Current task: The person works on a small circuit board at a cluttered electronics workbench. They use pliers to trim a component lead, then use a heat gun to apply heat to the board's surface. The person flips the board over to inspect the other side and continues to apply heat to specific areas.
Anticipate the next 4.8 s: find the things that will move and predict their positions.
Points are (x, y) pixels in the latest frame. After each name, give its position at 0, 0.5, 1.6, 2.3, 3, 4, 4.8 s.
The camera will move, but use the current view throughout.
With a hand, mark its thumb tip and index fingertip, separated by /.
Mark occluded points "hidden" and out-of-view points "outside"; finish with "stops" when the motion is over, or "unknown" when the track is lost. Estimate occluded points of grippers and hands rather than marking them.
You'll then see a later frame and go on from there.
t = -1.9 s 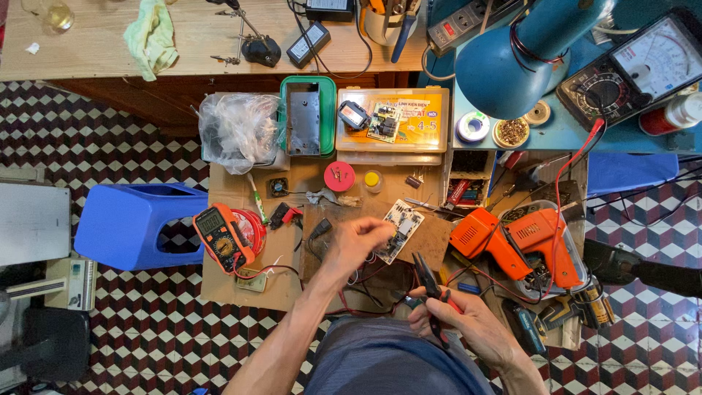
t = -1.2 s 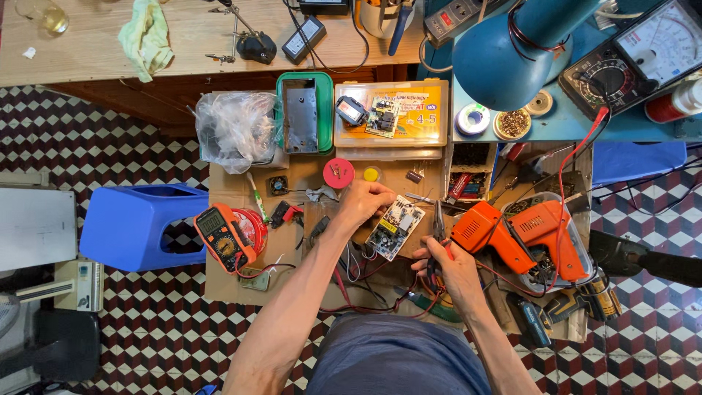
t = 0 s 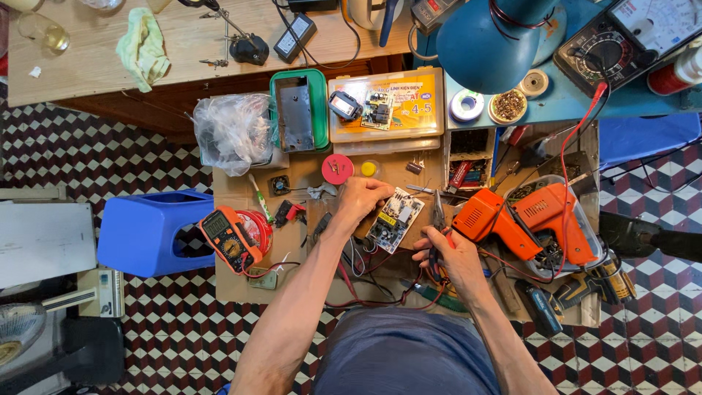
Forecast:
red and black needle-nose pliers: (440, 230) (440, 230) (454, 233) (452, 231) (452, 230) (455, 231) (465, 236)
left hand: (390, 190)/(389, 190) (390, 191)/(388, 191) (428, 192)/(431, 183) (430, 192)/(432, 185) (430, 192)/(435, 184) (435, 196)/(440, 186) (429, 192)/(435, 184)
right hand: (433, 230)/(424, 236) (433, 230)/(424, 235) (451, 236)/(439, 244) (454, 233)/(437, 237) (451, 232)/(436, 239) (455, 232)/(440, 246) (467, 234)/(446, 239)

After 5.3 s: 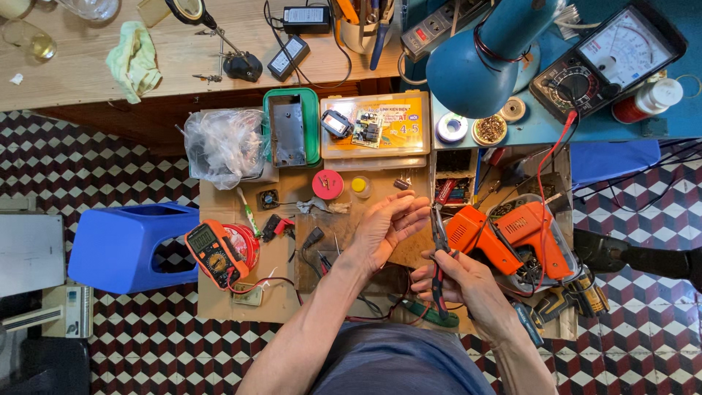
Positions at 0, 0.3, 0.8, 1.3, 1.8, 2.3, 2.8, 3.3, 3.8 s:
left hand: (404, 200)/(408, 196) (407, 202)/(411, 195) (412, 202)/(414, 200) (415, 204)/(418, 200) (417, 206)/(421, 201) (420, 204)/(423, 199) (423, 205)/(427, 200) (413, 201)/(430, 208) (419, 208)/(430, 216)
right hand: (444, 251)/(426, 259) (444, 249)/(426, 253) (448, 242)/(422, 246) (443, 237)/(417, 246) (448, 238)/(415, 247) (449, 238)/(420, 250) (446, 240)/(424, 253) (449, 248)/(430, 258) (445, 260)/(433, 255)

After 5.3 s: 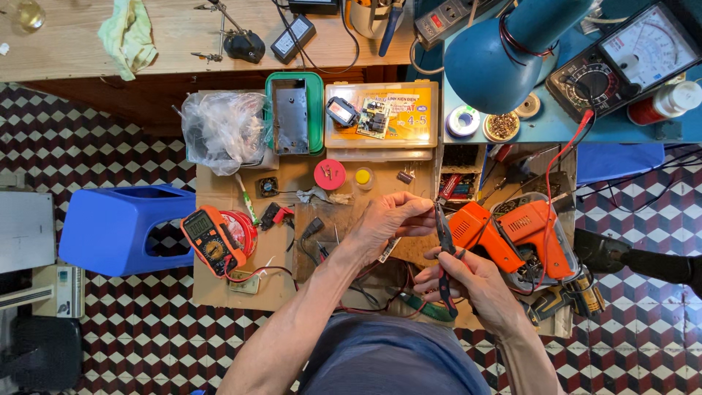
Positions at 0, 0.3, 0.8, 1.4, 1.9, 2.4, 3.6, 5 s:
red and black needle-nose pliers: (446, 246) (447, 245) (447, 245) (447, 242) (446, 244) (444, 241) (438, 241) (455, 290)
left hand: (423, 201)/(428, 209) (422, 200)/(426, 207) (423, 200)/(428, 208) (425, 195)/(434, 202) (423, 196)/(428, 204) (429, 196)/(436, 201) (415, 195)/(430, 200) (370, 203)/(373, 204)
right hand: (447, 254)/(430, 260) (446, 252)/(430, 259) (445, 252)/(431, 261) (447, 249)/(431, 257) (447, 250)/(430, 261) (443, 247)/(428, 259) (439, 247)/(424, 257) (453, 296)/(462, 291)

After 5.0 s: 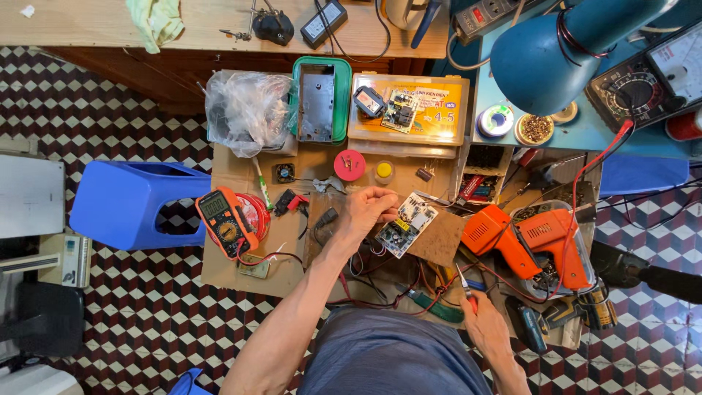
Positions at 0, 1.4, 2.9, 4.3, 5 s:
red and black needle-nose pliers: (467, 292) (489, 287) stops
white circuit board with yellow transformer and green underside: (406, 225) (412, 220) (403, 243) (405, 223) (406, 223)
left hand: (391, 196)/(393, 198) (403, 197)/(403, 197) (430, 203)/(433, 210) (403, 196)/(399, 194) (406, 197)/(401, 194)
right hand: (464, 298)/(473, 294) (413, 244)/(449, 203) (438, 218)/(445, 204) (411, 242)/(438, 207) (411, 242)/(439, 207)

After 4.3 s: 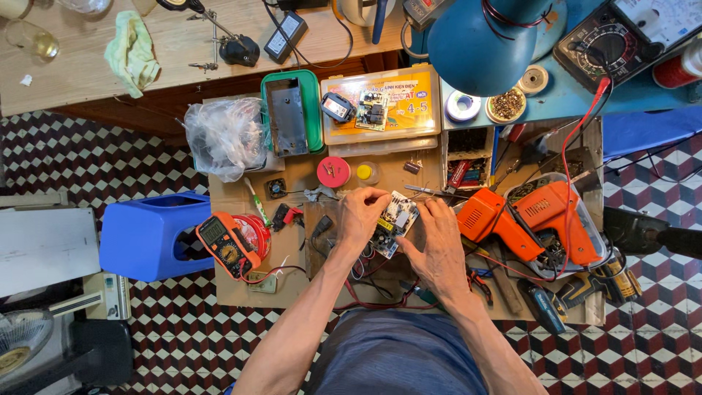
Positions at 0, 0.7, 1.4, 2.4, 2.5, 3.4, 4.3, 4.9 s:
right hand: (400, 242)/(421, 203) (400, 242)/(423, 203) (401, 242)/(423, 203) (401, 197)/(402, 191) (400, 197)/(400, 191) (397, 199)/(396, 193) (431, 214)/(436, 196) (427, 220)/(438, 192)

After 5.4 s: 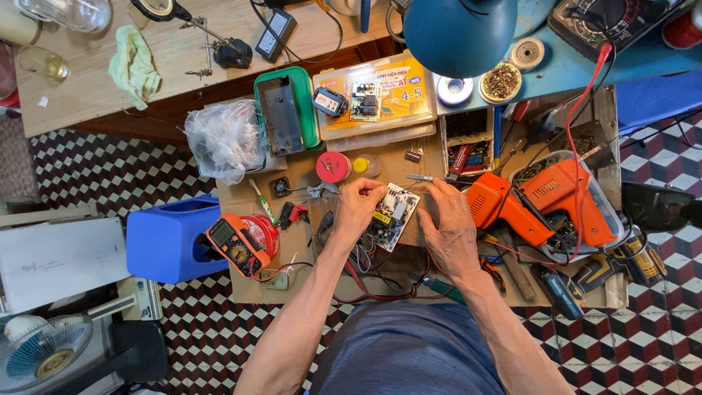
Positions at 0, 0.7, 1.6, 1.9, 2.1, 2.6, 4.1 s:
left hand: (384, 188)/(381, 188) (386, 188)/(383, 188) (387, 194)/(382, 184) (387, 194)/(387, 188) (391, 197)/(389, 190) (383, 215)/(384, 199) (407, 252)/(419, 225)
right hand: (421, 214)/(430, 184) (422, 214)/(431, 183) (427, 221)/(432, 215) (407, 225)/(415, 216) (409, 221)/(414, 216) (423, 215)/(403, 214) (429, 234)/(438, 223)

